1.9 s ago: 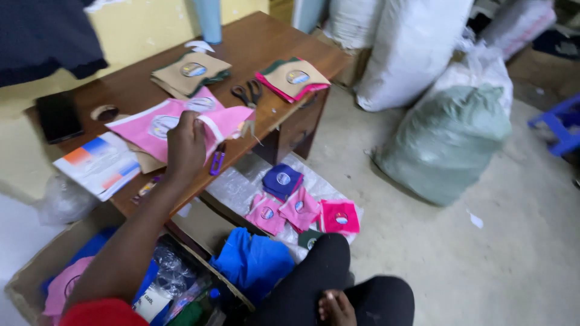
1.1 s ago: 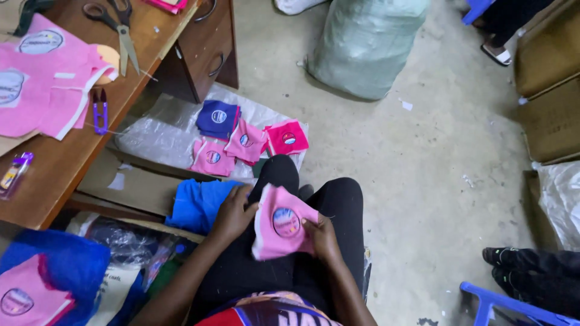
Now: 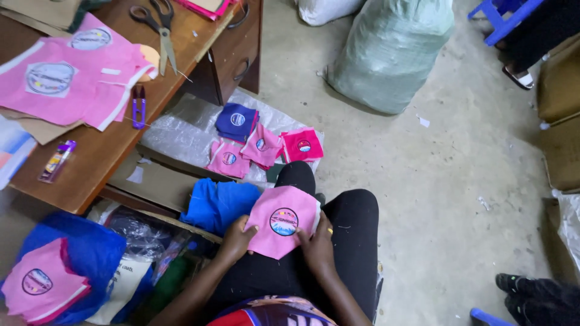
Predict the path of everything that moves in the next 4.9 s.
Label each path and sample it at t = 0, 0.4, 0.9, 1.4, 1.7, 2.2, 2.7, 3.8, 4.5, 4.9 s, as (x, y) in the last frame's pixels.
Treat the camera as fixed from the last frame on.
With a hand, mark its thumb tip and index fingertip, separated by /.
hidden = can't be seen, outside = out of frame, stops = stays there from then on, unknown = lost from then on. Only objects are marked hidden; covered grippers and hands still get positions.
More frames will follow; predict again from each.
pink fabric piece with round logo: (283, 222) (283, 229) (287, 233) (295, 242) (317, 204) (317, 204) hidden hidden hidden hidden
pink fabric piece with round logo: (50, 83) (50, 83) (50, 83) (134, 157) (298, 255) (303, 230) (291, 234) (294, 220) stops
pink fabric piece with round logo: hidden hidden hidden (93, 95) (93, 95) (93, 95) (93, 95) (98, 74) (263, 195) (275, 203)
left hand: (257, 224)/(256, 225) (261, 225)/(258, 225) (66, 128)/(56, 103) (179, 183)/(187, 174) (307, 244)/(322, 243) (296, 200)/(296, 213) (271, 222)/(264, 211) (78, 46)/(95, 63) (244, 163)/(257, 172) (278, 201)/(282, 207)
right hand: (298, 229)/(320, 210) (306, 230)/(311, 243) (315, 235)/(333, 222) (309, 236)/(323, 213) (291, 261)/(297, 240) (321, 226)/(317, 217) (312, 243)/(321, 224) (315, 227)/(327, 212) (298, 234)/(275, 231) (308, 228)/(302, 211)

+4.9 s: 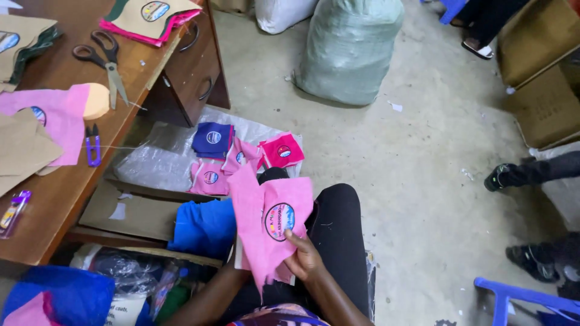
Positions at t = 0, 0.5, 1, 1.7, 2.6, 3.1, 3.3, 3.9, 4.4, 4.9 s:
pink fabric piece with round logo: (249, 213) (278, 228) (277, 249) (282, 270) (269, 230) (266, 229) (262, 227) (262, 227) (264, 229) (265, 233)
pink fabric piece with round logo: (276, 222) (305, 225) (313, 223) (378, 243) (359, 232) (344, 233) (343, 233) (348, 232) (344, 232) (342, 232)
left hand: (252, 211)/(256, 216) (263, 207)/(267, 196) (283, 230)/(290, 224) (283, 248)/(285, 254) (258, 198)/(251, 193) (245, 235)/(238, 221) (245, 241)/(238, 216) (275, 250)/(285, 239) (276, 260)/(290, 248) (289, 261)/(279, 264)
right hand: (285, 232)/(279, 215) (295, 236)/(290, 219) (302, 237)/(297, 225) (385, 250)/(387, 243) (364, 233)/(363, 226) (349, 234)/(350, 225) (349, 231)/(356, 225) (352, 228)/(358, 225) (349, 233)/(351, 226) (346, 234)/(345, 227)

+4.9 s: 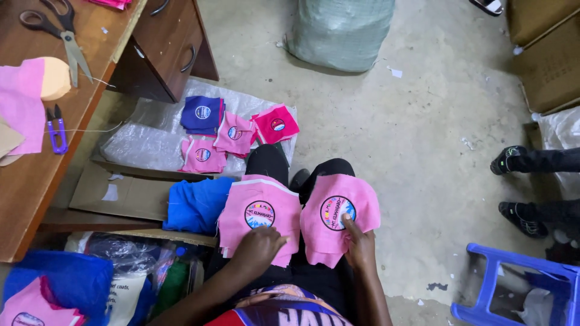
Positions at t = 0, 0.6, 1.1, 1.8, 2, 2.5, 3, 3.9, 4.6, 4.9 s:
pink fabric piece with round logo: (339, 214) (311, 216) (295, 208) (259, 200) (242, 170) (257, 215) (256, 218) hidden hidden hidden
pink fabric piece with round logo: hidden hidden (304, 207) (326, 225) (345, 221) (338, 222) (319, 223) (264, 221) (246, 222) (246, 222)
left hand: (286, 242)/(275, 245) (258, 203)/(263, 191) (297, 235)/(295, 193) (236, 191)/(239, 183) (230, 188)/(239, 182) (278, 253)/(281, 216) (290, 255)/(278, 221) (252, 223)/(252, 216) (251, 210)/(252, 192) (237, 198)/(238, 185)
right hand: (343, 215)/(343, 207) (317, 221)/(312, 213) (290, 236)/(296, 205) (339, 213)/(331, 213) (360, 209)/(355, 208) (355, 210)/(347, 208) (339, 209)/(322, 204) (274, 194)/(271, 181) (256, 238)/(251, 218) (253, 226)/(251, 203)

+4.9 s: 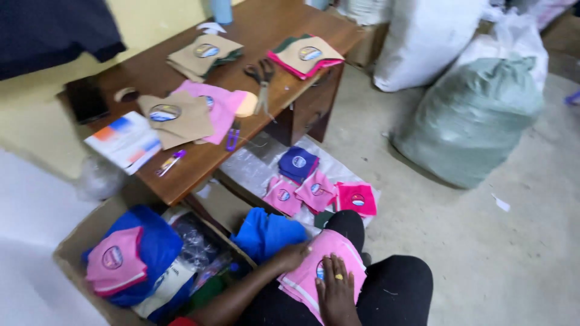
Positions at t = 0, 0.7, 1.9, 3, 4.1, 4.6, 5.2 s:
pink fabric piece with round logo: (212, 105) (212, 105) (188, 102) (348, 300) (327, 275) (336, 274) (352, 280)
tan fabric piece with round logo: (170, 116) (173, 117) hidden (207, 129) stops
left hand: (312, 247)/(316, 236) (210, 143)/(215, 148) (142, 76)/(151, 72) (372, 252)/(376, 257) (323, 295)/(333, 293) (302, 279)/(322, 271) (337, 279)/(341, 276)
right hand: (318, 279)/(325, 257) (333, 276)/(344, 257) (346, 277)/(353, 265) (354, 295)/(359, 276) (354, 293)/(357, 287) (357, 295)/(360, 279) (342, 297)/(350, 289)

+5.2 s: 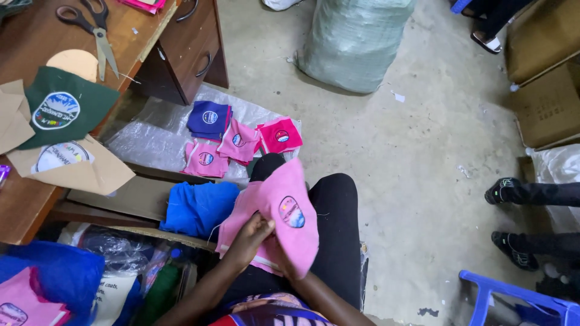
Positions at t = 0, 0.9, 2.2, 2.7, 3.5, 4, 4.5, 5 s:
pink fabric piece with round logo: (290, 215) (260, 222) (259, 226) (245, 224) stops
tan fabric piece with round logo: (68, 163) (68, 163) (68, 163) (68, 163) (68, 163) (33, 174) (266, 247) (288, 220)
left hand: (273, 223)/(277, 218) (247, 204)/(244, 191) (237, 224)/(226, 196) (281, 233)/(293, 218) (153, 178)/(136, 155) (6, 192)/(8, 184) (265, 236)/(274, 222) (265, 220)/(266, 213)
right hand: (286, 233)/(292, 222) (293, 223)/(298, 218) (290, 240)/(303, 218) (259, 237)/(264, 215) (275, 224)/(285, 208) (283, 221)/(289, 207) (286, 241)/(280, 226) (307, 222)/(307, 208)

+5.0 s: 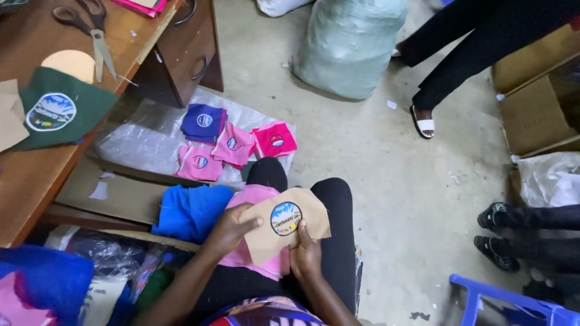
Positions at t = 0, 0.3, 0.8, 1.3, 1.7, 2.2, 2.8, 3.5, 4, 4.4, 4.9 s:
tan fabric piece with round logo: (285, 220) (299, 227) (282, 237) (251, 227) (250, 222) (257, 230) (271, 217) (271, 217) (271, 217) (271, 217) hidden
dark green fabric piece with round logo: (54, 111) (54, 111) (54, 111) (54, 111) (53, 107) (135, 131) (268, 244) (265, 226) (258, 229) (251, 225) (251, 225)
left hand: (263, 220)/(264, 214) (273, 252)/(278, 244) (260, 226)/(258, 207) (217, 210)/(218, 198) (62, 148)/(57, 122) (122, 177)/(133, 157) (250, 212)/(260, 212) (246, 211)/(245, 199) (248, 212)/(242, 185) (279, 239)/(289, 225) (8, 166)/outside
right hand: (304, 222)/(304, 209) (315, 217)/(315, 205) (270, 225)/(270, 216) (254, 231)/(249, 210) (253, 228)/(251, 208) (285, 214)/(271, 209) (289, 234)/(269, 244) (286, 230)/(288, 234) (286, 234)/(288, 211) (259, 243)/(259, 225) (261, 235)/(278, 208)

